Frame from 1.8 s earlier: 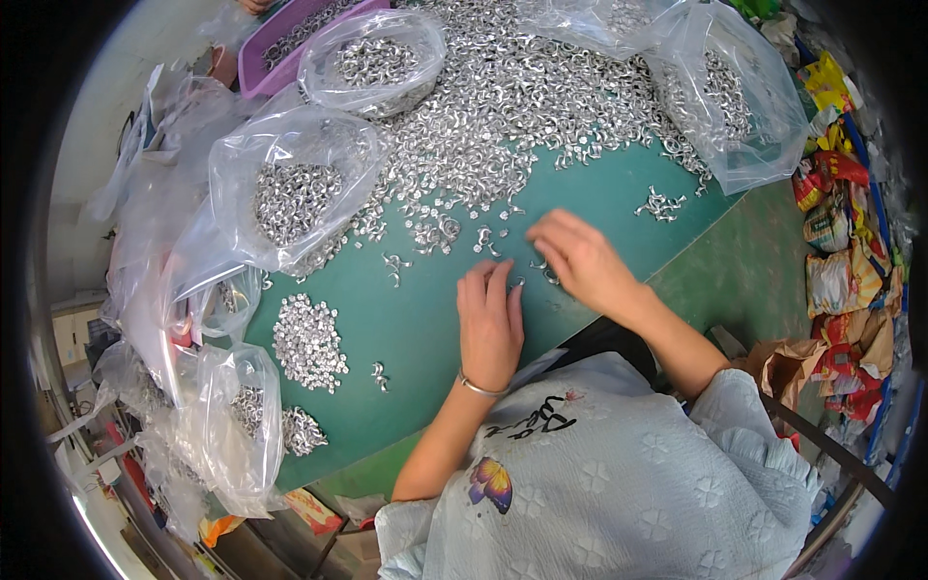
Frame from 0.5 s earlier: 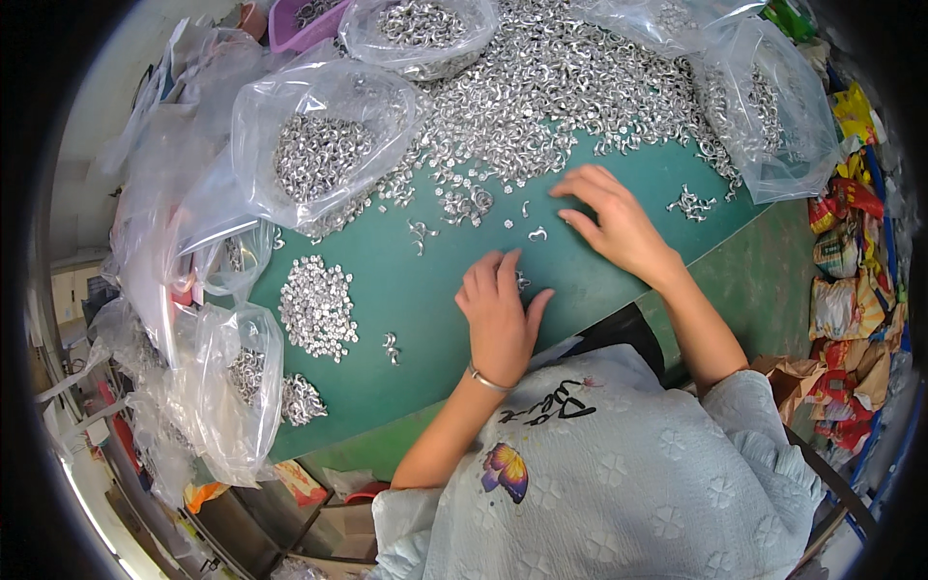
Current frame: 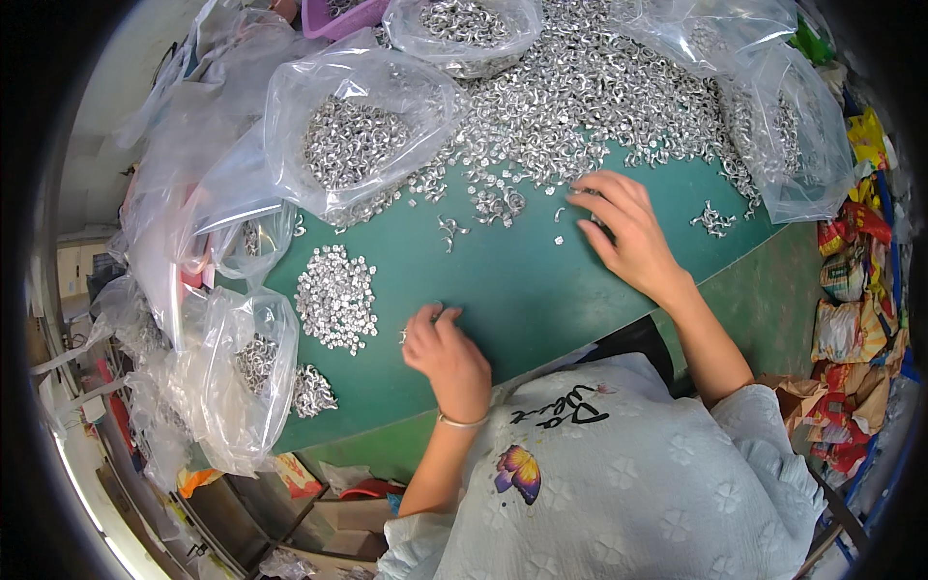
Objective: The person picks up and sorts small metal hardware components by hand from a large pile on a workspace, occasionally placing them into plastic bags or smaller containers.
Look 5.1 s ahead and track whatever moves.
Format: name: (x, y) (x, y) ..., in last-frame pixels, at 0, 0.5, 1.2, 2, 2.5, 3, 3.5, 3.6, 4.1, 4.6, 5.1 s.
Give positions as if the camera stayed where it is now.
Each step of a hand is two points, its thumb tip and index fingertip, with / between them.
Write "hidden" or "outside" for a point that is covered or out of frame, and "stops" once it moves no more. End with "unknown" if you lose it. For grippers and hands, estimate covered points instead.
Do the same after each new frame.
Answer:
left hand: (459, 325)/(452, 302) (477, 246)/(476, 225) (467, 253)/(462, 232) (505, 269)/(494, 250) (495, 288)/(486, 267) (474, 313)/(462, 292) (481, 323)/(469, 304) (496, 318)/(486, 299) (543, 323)/(548, 302) (535, 286)/(532, 260) (556, 261)/(554, 236)
right hand: (578, 229)/(565, 198) (563, 215)/(552, 208) (533, 244)/(524, 221) (541, 228)/(519, 215) (533, 279)/(529, 261) (523, 276)/(519, 256) (517, 306)/(502, 292) (537, 298)/(521, 281) (593, 245)/(592, 229) (605, 264)/(609, 252) (608, 234)/(605, 214)

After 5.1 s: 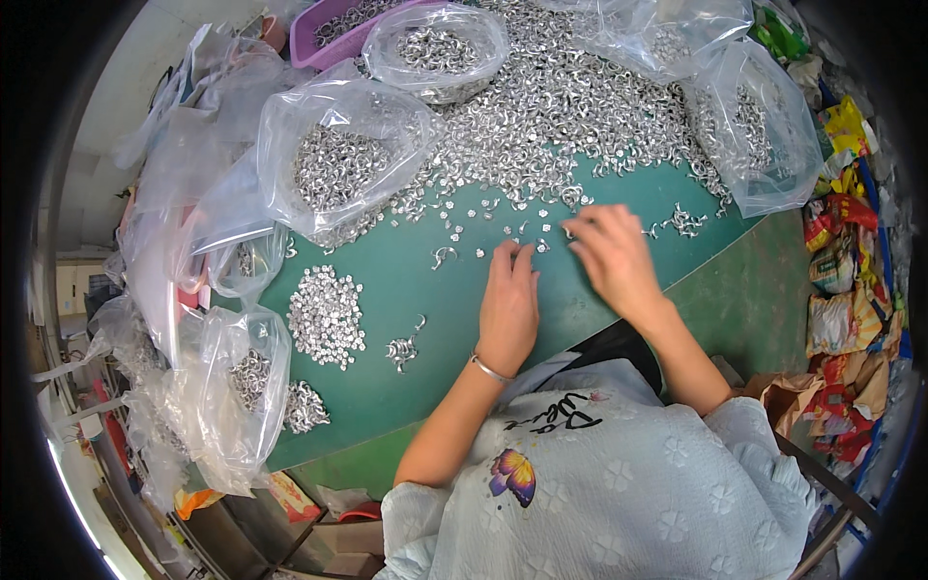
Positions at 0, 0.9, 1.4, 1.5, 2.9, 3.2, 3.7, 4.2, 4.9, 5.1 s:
left hand: (533, 273)/(529, 249) (436, 337)/(429, 320) (460, 288)/(441, 257) (471, 266)/(454, 234) (512, 234)/(509, 221) (510, 233)/(507, 220) (508, 277)/(507, 267) (538, 299)/(540, 285) (548, 308)/(542, 286) (537, 307)/(530, 296)
right hand: (581, 244)/(576, 224) (579, 281)/(579, 270) (600, 231)/(608, 197) (566, 230)/(569, 193) (577, 213)/(584, 209) (542, 226)/(552, 221) (565, 221)/(571, 214) (580, 227)/(579, 218) (573, 289)/(569, 266) (577, 287)/(576, 274)

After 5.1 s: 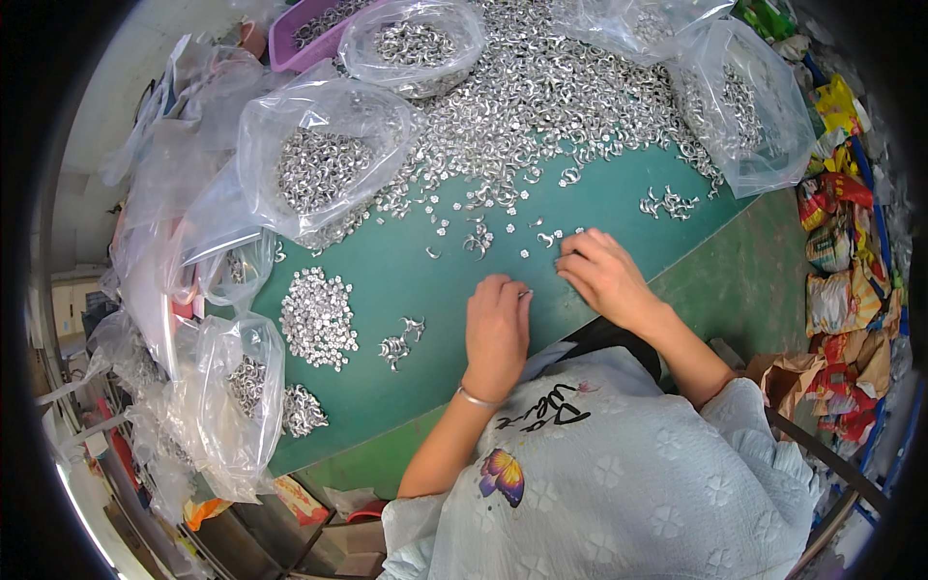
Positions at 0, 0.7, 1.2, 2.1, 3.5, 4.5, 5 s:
left hand: (528, 298)/(520, 288) (499, 309)/(493, 296) (428, 336)/(420, 324) (423, 355)/(419, 353) (457, 311)/(446, 287) (477, 312)/(478, 297) (466, 323)/(463, 301)
right hand: (568, 276)/(565, 263) (608, 250)/(615, 224) (601, 243)/(606, 234) (448, 334)/(435, 322) (546, 239)/(544, 211) (497, 311)/(487, 303) (517, 314)/(504, 289)

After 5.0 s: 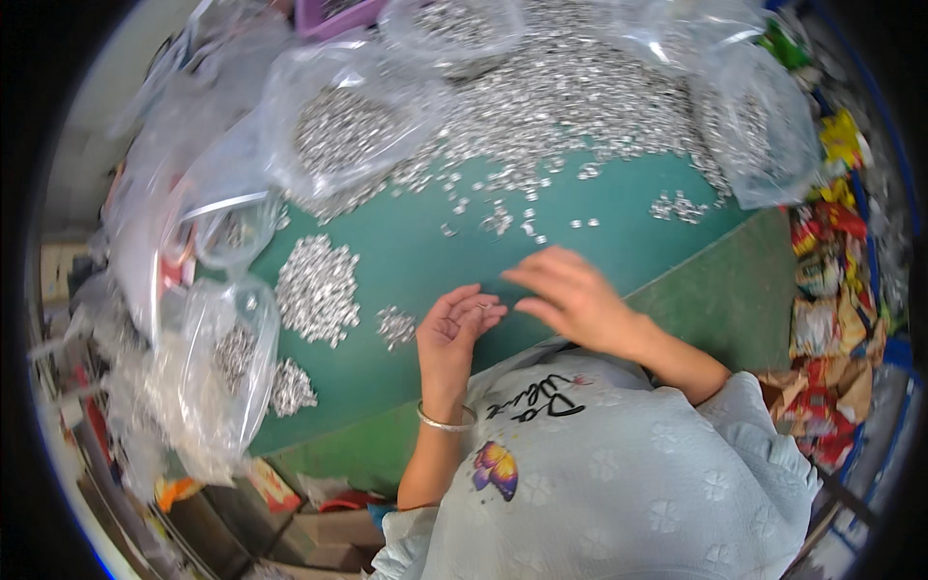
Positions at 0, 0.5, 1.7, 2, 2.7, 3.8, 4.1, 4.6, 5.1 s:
left hand: (475, 306)/(473, 284) (367, 304)/(350, 277) (423, 339)/(414, 324) (356, 367)/(316, 358) (310, 373)/(293, 366) (488, 257)/(485, 230) (489, 261)/(485, 234) (489, 249)/(490, 219) (498, 265)/(498, 232)
right hand: (529, 299)/(520, 273) (650, 231)/(654, 227) (351, 281)/(356, 273) (329, 350)/(333, 342) (515, 238)/(505, 216) (439, 1)/(431, 0) (463, 88)/(445, 76) (575, 205)/(565, 191) (547, 262)/(546, 254)

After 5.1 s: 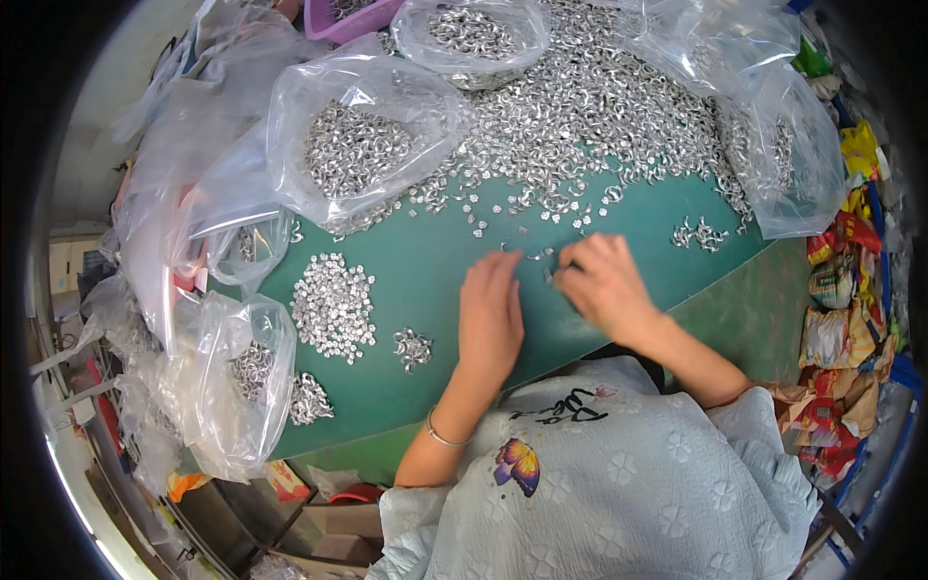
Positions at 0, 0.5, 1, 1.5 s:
left hand: (514, 287)/(514, 254) (521, 313)/(524, 293) (520, 317)/(519, 305) (530, 314)/(528, 294)
right hand: (563, 284)/(562, 277) (587, 259)/(587, 241) (585, 231)/(592, 227) (543, 232)/(541, 194)

